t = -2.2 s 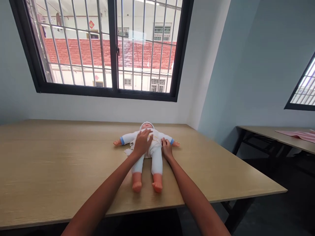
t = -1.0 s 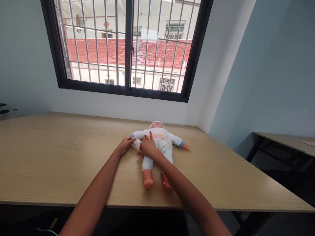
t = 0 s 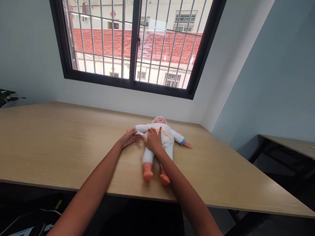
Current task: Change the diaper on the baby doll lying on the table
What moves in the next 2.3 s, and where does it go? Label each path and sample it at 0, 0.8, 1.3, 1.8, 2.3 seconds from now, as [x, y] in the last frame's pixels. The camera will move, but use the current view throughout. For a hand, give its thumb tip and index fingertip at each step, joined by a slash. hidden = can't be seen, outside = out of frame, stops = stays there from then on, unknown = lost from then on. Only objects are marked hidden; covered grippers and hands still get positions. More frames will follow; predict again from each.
left hand: [139, 132]/[138, 132] [148, 124]/[148, 127] [141, 188]/[146, 189] [174, 186]/[171, 188] [138, 222]/[132, 226]
right hand: [143, 136]/[145, 133] [156, 131]/[153, 130] [160, 130]/[160, 126] [163, 131]/[162, 127] [163, 129]/[165, 128]

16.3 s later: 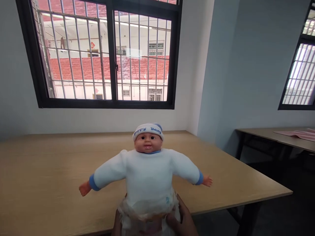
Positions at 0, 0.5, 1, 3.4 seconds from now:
baby doll in white outfit: [149, 184] [149, 186] [150, 186] [174, 205]
white patterned diaper: [149, 218] [150, 224] [151, 224] outside
right hand: [167, 211]/[163, 191] [168, 212]/[164, 190] [169, 211]/[163, 190] [211, 187]/[205, 172]

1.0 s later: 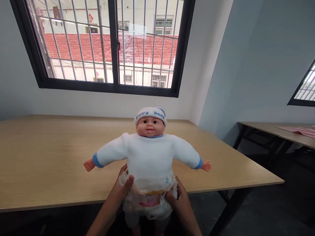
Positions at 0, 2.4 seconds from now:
baby doll in white outfit: [150, 167] [172, 184]
white patterned diaper: [150, 198] [154, 224]
left hand: [134, 174]/[131, 159] [113, 217]/[106, 226]
right hand: [168, 189]/[162, 171] [209, 172]/[205, 158]

